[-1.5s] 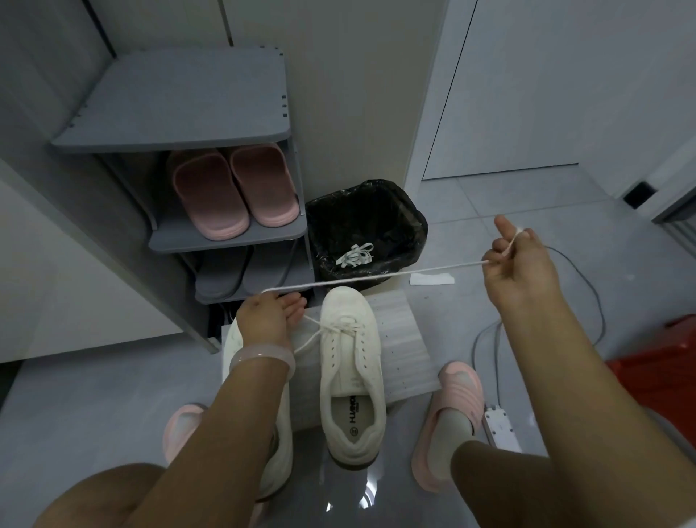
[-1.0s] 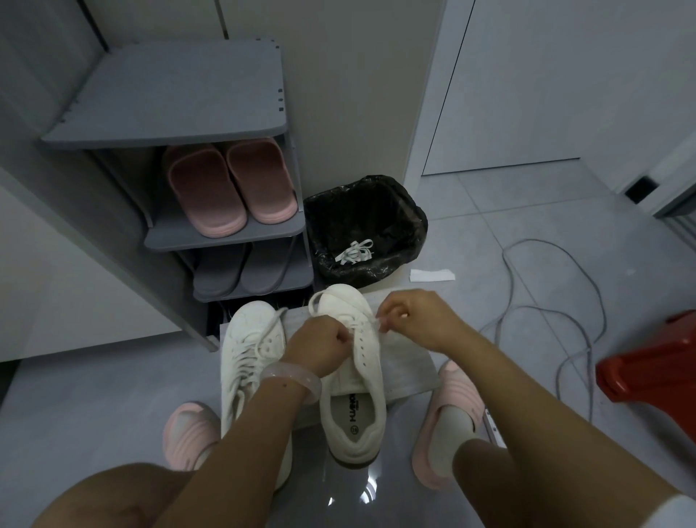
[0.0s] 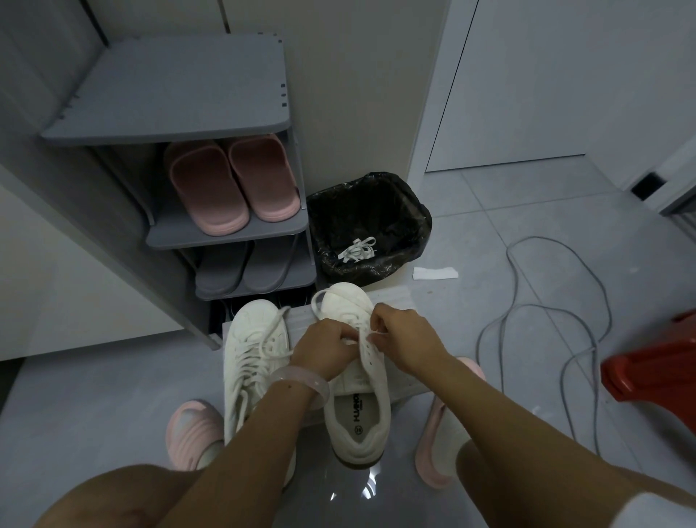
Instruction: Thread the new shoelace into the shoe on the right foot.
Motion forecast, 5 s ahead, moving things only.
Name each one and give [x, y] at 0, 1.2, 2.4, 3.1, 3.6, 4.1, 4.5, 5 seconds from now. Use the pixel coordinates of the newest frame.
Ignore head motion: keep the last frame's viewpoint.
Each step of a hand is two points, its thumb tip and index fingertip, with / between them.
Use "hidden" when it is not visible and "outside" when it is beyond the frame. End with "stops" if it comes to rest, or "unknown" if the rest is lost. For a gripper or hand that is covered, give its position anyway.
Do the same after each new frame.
white shoelace: [353, 320] [338, 330] [356, 326] [362, 322] [352, 327] [337, 319] [334, 307] [353, 321]
left hand: [362, 339]/[366, 332] [318, 307]/[316, 305] [337, 324]/[336, 332] [335, 326]/[336, 332] [342, 320]/[340, 328] [305, 276]/[304, 292] [307, 246]/[297, 268] [341, 264]/[338, 226]
right hand: [370, 327]/[372, 326] [364, 324]/[366, 312] [382, 314]/[395, 312] [396, 287]/[391, 287] [347, 347]/[355, 304] [350, 347]/[355, 309] [350, 347]/[357, 310] [390, 258]/[379, 272]

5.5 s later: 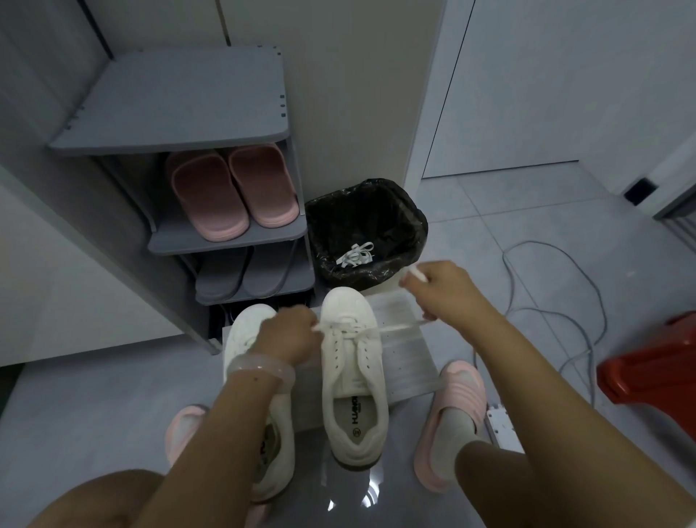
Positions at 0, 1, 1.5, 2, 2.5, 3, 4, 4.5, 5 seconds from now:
white shoelace: [359, 330] [372, 315] [361, 330] [355, 331] [349, 333] [344, 327] [346, 329] [340, 332] [359, 332]
left hand: [322, 322]/[318, 333] [298, 350]/[293, 368] [331, 293]/[348, 304] [327, 289]/[330, 292] [316, 329]/[323, 334] [320, 328]/[331, 330] [343, 342]/[334, 335] [333, 355]/[316, 336] [337, 327]/[334, 350]
right hand: [406, 281]/[408, 297] [483, 255]/[434, 256] [377, 288]/[371, 274] [351, 304]/[347, 314] [359, 333]/[352, 337] [351, 339]/[342, 340] [343, 343]/[341, 347] [352, 327]/[344, 332] [387, 306]/[378, 313]

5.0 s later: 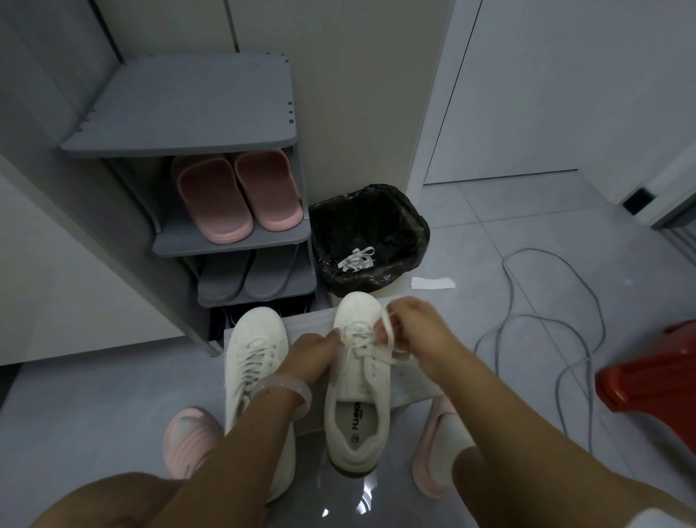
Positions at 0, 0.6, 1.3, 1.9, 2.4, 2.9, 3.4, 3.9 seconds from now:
white shoelace: [361, 336] [346, 336] [330, 312] [351, 344] [355, 343] [344, 339] [364, 342] [366, 342]
left hand: [339, 331]/[336, 354] [325, 314]/[327, 316] [267, 299]/[262, 300] [339, 372]/[321, 331] [331, 363]/[318, 369] [336, 356]/[323, 366] [332, 358]/[321, 365] [339, 345]/[345, 326]
right hand: [390, 311]/[381, 318] [369, 379]/[359, 332] [356, 346]/[346, 337] [383, 328]/[376, 322] [440, 303]/[446, 306] [363, 337]/[366, 335] [460, 308]/[466, 311] [470, 299]/[476, 302]

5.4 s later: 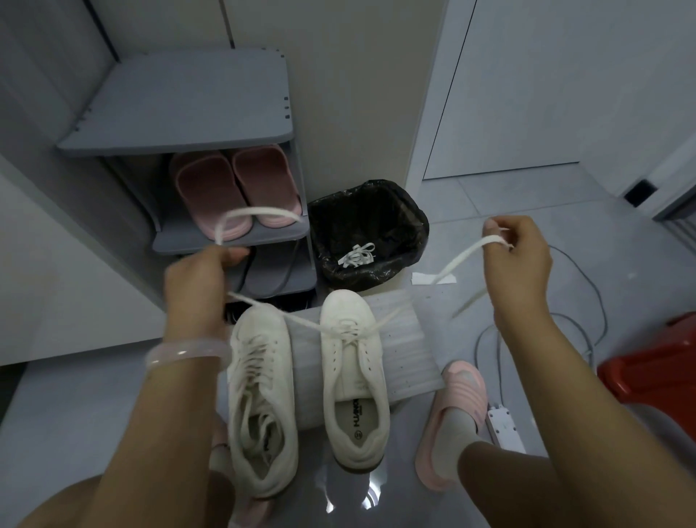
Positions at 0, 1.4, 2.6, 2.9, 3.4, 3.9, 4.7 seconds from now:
left hand: [234, 250]/[247, 253] [340, 322]/[340, 331] [360, 345]/[362, 347] [360, 347]/[362, 349] [364, 347]/[366, 349] [354, 345]/[359, 354] [314, 299]/[312, 314]
right hand: [492, 224]/[485, 221] [375, 321]/[370, 336] [380, 348]/[382, 346] [380, 348]/[378, 346] [373, 350]/[370, 341] [359, 351]/[354, 323] [350, 354]/[360, 315]

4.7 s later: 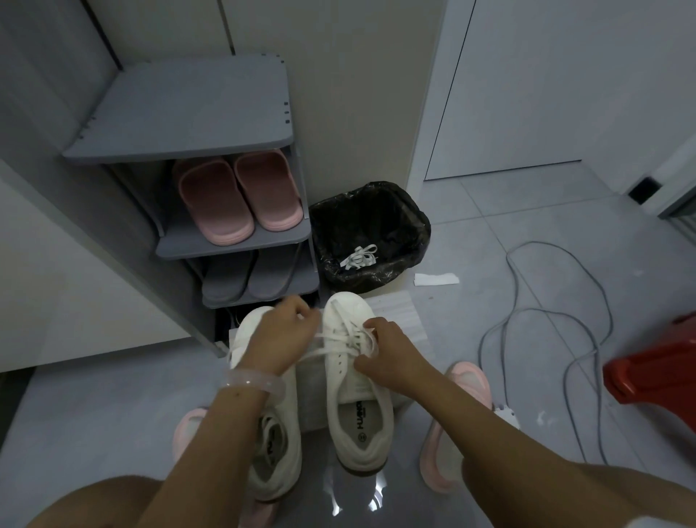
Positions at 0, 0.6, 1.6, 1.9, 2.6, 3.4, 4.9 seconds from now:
white shoelace: [343, 339] [338, 324] [353, 338] [351, 342] [342, 340] [349, 341] [355, 323]
left hand: [316, 301]/[313, 317] [286, 254]/[287, 271] [341, 348]/[337, 347] [335, 343]/[332, 351] [318, 313]/[324, 325] [356, 361]/[340, 363] [339, 280]/[343, 263]
right hand: [352, 356]/[361, 317] [357, 357]/[368, 313] [380, 339]/[385, 336] [379, 352]/[387, 351] [349, 367]/[363, 312] [364, 338]/[364, 339] [369, 277]/[364, 284]

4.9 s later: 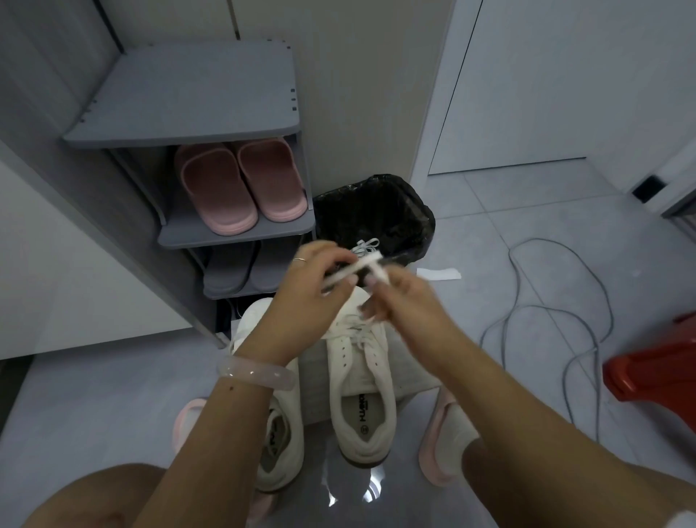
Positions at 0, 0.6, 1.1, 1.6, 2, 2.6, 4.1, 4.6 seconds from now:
white shoelace: [361, 316] [363, 337] [376, 302] [370, 316] [354, 325] [352, 323] [349, 330] [376, 337]
left hand: [346, 272]/[350, 255] [327, 284]/[328, 301] [322, 320]/[328, 334] [341, 311]/[350, 326] [331, 344]/[335, 342] [339, 339]/[337, 345] [345, 352]/[339, 339] [353, 342]/[344, 334]
right hand: [377, 269]/[371, 277] [411, 313]/[428, 323] [440, 241]/[429, 225] [398, 255]/[388, 235] [372, 307]/[363, 311] [356, 348]/[345, 351] [354, 337]/[360, 329] [419, 328]/[416, 318]

